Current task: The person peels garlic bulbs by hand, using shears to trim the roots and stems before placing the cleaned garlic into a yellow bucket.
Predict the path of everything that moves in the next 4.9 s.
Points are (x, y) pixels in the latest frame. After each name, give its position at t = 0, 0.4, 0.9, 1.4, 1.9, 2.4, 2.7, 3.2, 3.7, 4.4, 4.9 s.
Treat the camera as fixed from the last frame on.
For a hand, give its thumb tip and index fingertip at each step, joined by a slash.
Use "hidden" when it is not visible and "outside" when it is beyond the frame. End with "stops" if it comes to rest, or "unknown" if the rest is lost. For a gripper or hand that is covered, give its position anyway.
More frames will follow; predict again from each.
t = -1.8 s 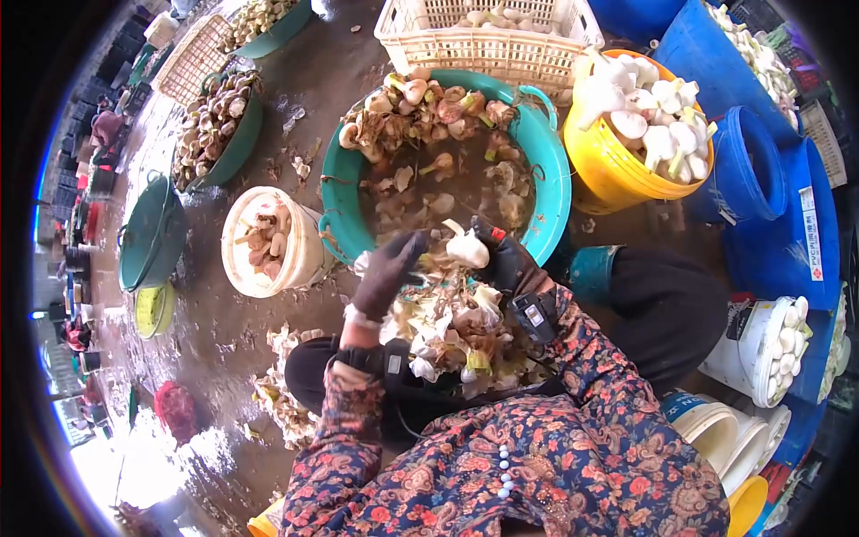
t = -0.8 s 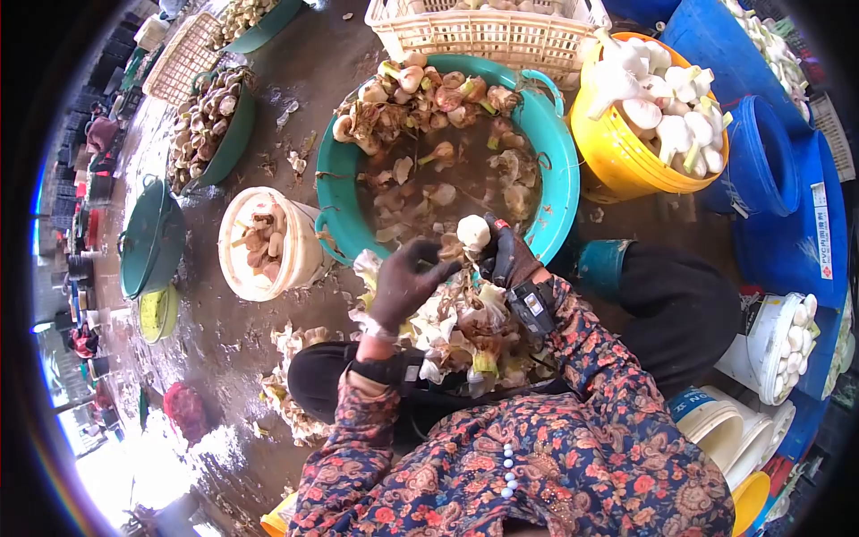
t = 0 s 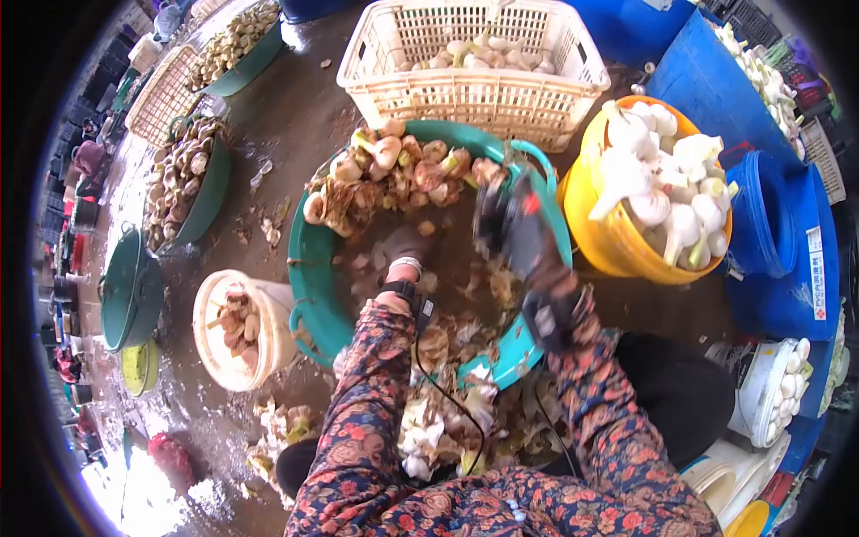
small cutting tool with red band: (528, 201) (479, 295) (463, 350) (464, 361) (455, 407) (491, 347) (468, 361) (469, 351) (461, 313) (456, 297) (463, 358)
garlic bulb: hidden (449, 308) (433, 360) (448, 383) (440, 387) (460, 363) (450, 383) (440, 363) (445, 331) hidden hidden
garlic bulb: hidden hidden hidden hidden hidden hidden hidden hidden hidden (394, 255) (429, 375)
left hand: (442, 238)/(411, 236) (452, 325)/(455, 296) (441, 387)/(437, 351) (441, 400)/(437, 374) (419, 392)/(415, 376) (421, 440)/(412, 422) (450, 403)/(447, 396) (408, 379)/(427, 391) (463, 429)/(451, 427) (407, 259)/(396, 246) (453, 400)/(432, 366)
right hand: (530, 174)/(490, 192) (471, 279)/(463, 308) (448, 347)/(454, 351) (444, 367)/(443, 364) (449, 401)/(434, 380) (475, 332)/(481, 352) (452, 351)/(455, 351) (449, 352)/(441, 350) (453, 300)/(454, 320) (443, 284)/(438, 299) (448, 349)/(452, 359)

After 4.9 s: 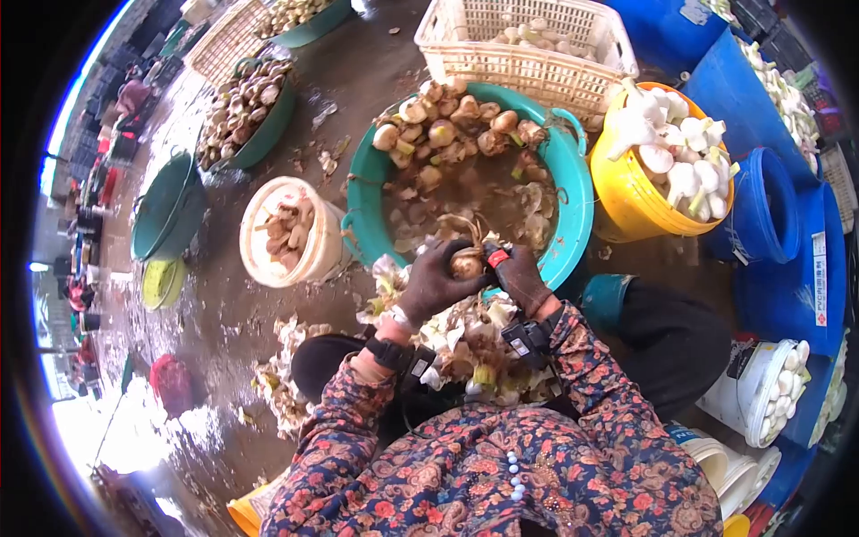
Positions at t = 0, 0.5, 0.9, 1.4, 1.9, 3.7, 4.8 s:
small cutting tool with red band: (495, 256) (510, 278) (495, 284) (498, 285) (489, 317) (502, 260) (527, 238)
garlic bulb: (466, 262) (447, 276) (458, 289) (488, 305) (470, 290) (483, 274) (499, 236)
left hand: (484, 280)/(471, 248) (433, 283)/(443, 268) (453, 301)/(457, 280) (480, 316)/(472, 291) (440, 294)/(439, 275) (492, 280)/(490, 301) (525, 259)/(520, 262)
right hand: (485, 243)/(485, 259) (503, 274)/(522, 277) (478, 277)/(479, 284) (482, 276)/(473, 294) (476, 320)/(475, 277) (493, 254)/(480, 259) (522, 228)/(500, 222)

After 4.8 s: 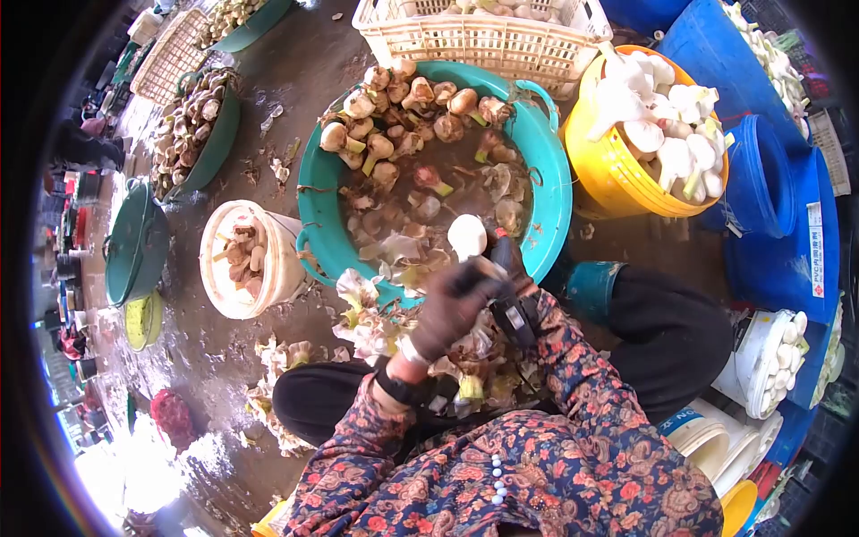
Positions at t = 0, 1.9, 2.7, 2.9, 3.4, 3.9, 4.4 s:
small cutting tool with red band: (499, 235) (480, 262) (471, 314) (478, 304) (480, 290) (473, 296) (463, 307)
garlic bulb: hidden (441, 275) (461, 299) (454, 303) (448, 298) (411, 314) (429, 325)
left hand: (497, 278)/(492, 280) (445, 294)/(440, 269) (430, 314)/(439, 313) (434, 339)/(437, 321) (429, 324)/(402, 290) (429, 315)/(407, 275) (443, 344)/(434, 298)
right hand: (493, 225)/(467, 221) (470, 248)/(451, 265) (447, 309)/(444, 308) (457, 299)/(445, 294) (467, 281)/(445, 280) (459, 297)/(465, 279) (451, 289)/(448, 304)

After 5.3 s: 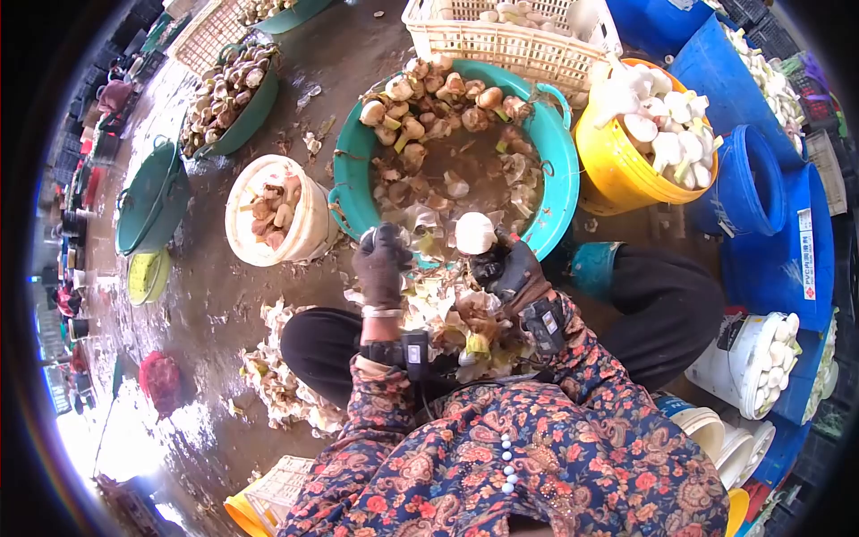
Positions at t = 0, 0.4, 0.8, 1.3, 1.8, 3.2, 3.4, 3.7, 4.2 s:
small cutting tool with red band: (510, 239) (500, 226) (493, 228) (475, 244) (482, 253) (504, 224) (500, 227) (499, 227) (498, 235)
garlic bulb: (474, 234) (466, 240) (477, 244) (453, 250) (445, 259) (481, 241) (482, 247) (476, 244) (468, 246)
left hand: (391, 223)/(400, 231) (466, 254)/(453, 224) (469, 260)/(458, 254) (472, 269)/(443, 230) (443, 284)/(442, 262) (470, 265)/(452, 232) (478, 267)/(468, 247) (480, 278)/(473, 267) (487, 287)/(482, 277)
right hand: (497, 226)/(480, 230) (484, 221)/(453, 227) (464, 240)/(461, 235) (460, 233)/(459, 229) (464, 250)/(457, 245) (487, 220)/(467, 217) (483, 221)/(455, 221) (475, 238)/(460, 228) (470, 242)/(461, 232)

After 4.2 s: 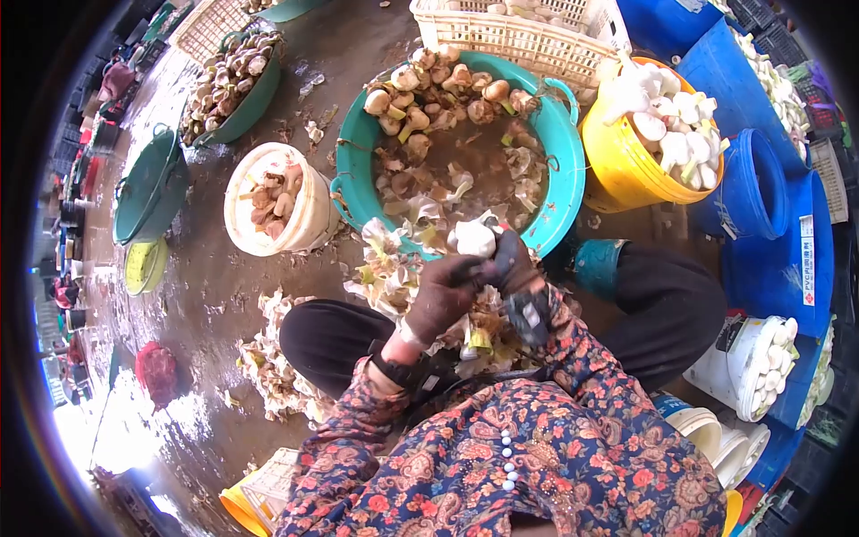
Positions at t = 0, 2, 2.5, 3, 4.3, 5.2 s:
small cutting tool with red band: (505, 228) (560, 89) (496, 172) (504, 185) (486, 239) (524, 224)
garlic bulb: (474, 239) (506, 47) hidden hidden hidden hidden
garlic bulb: hidden hidden hidden (453, 160) (460, 230) (495, 222)
left hand: (493, 281)/(489, 271) (421, 139)/(417, 157) (433, 172)/(427, 172) (466, 174)/(459, 161) (454, 230)/(454, 218) (396, 247)/(375, 221)
right hand: (476, 235)/(467, 225) (549, 80)/(514, 78) (494, 159)/(480, 178) (499, 175)/(488, 190) (466, 234)/(461, 224) (510, 214)/(485, 211)

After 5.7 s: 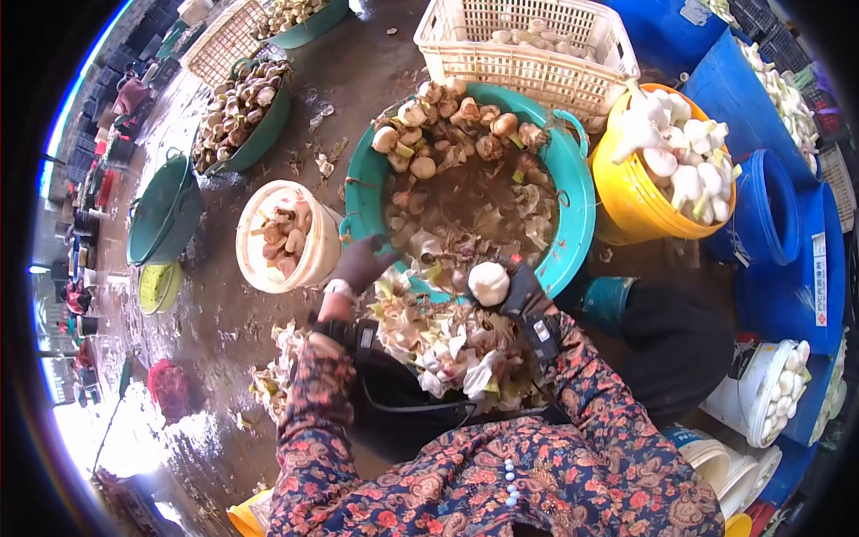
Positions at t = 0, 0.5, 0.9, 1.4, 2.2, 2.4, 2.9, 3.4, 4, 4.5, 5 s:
small cutting tool with red band: (517, 262) (550, 218) (683, 151) (495, 282) (485, 315) (496, 323) (532, 259) (502, 274) (529, 187) (496, 249) (500, 261)
garlic bulb: (489, 283) (520, 222) (706, 139) hidden hidden hidden hidden hidden hidden hidden hidden
garlic bulb: hidden hidden (443, 217) (475, 295) (482, 302) (478, 303) (502, 266) (472, 281) hidden hidden hidden
garlic bulb: hidden hidden hidden hidden hidden hidden hidden (424, 167) (442, 181) (478, 255) (485, 288)
left hand: (400, 260)/(382, 245) (425, 203)/(415, 207) (444, 226)/(443, 212) (494, 315)/(482, 276) (475, 306)/(470, 298) (451, 301)/(453, 281) (456, 356)/(457, 350) (428, 232)/(415, 232) (442, 192)/(441, 190) (486, 272)/(476, 239) (478, 292)/(461, 246)
right hand: (500, 253)/(475, 256) (550, 210)/(530, 203) (688, 141)/(717, 136) (487, 277)/(503, 281) (476, 320)/(478, 292) (476, 324)/(468, 288) (525, 244)/(498, 253) (493, 261)/(481, 275) (526, 173)/(508, 192) (488, 238)/(490, 252) (487, 265)/(474, 264)

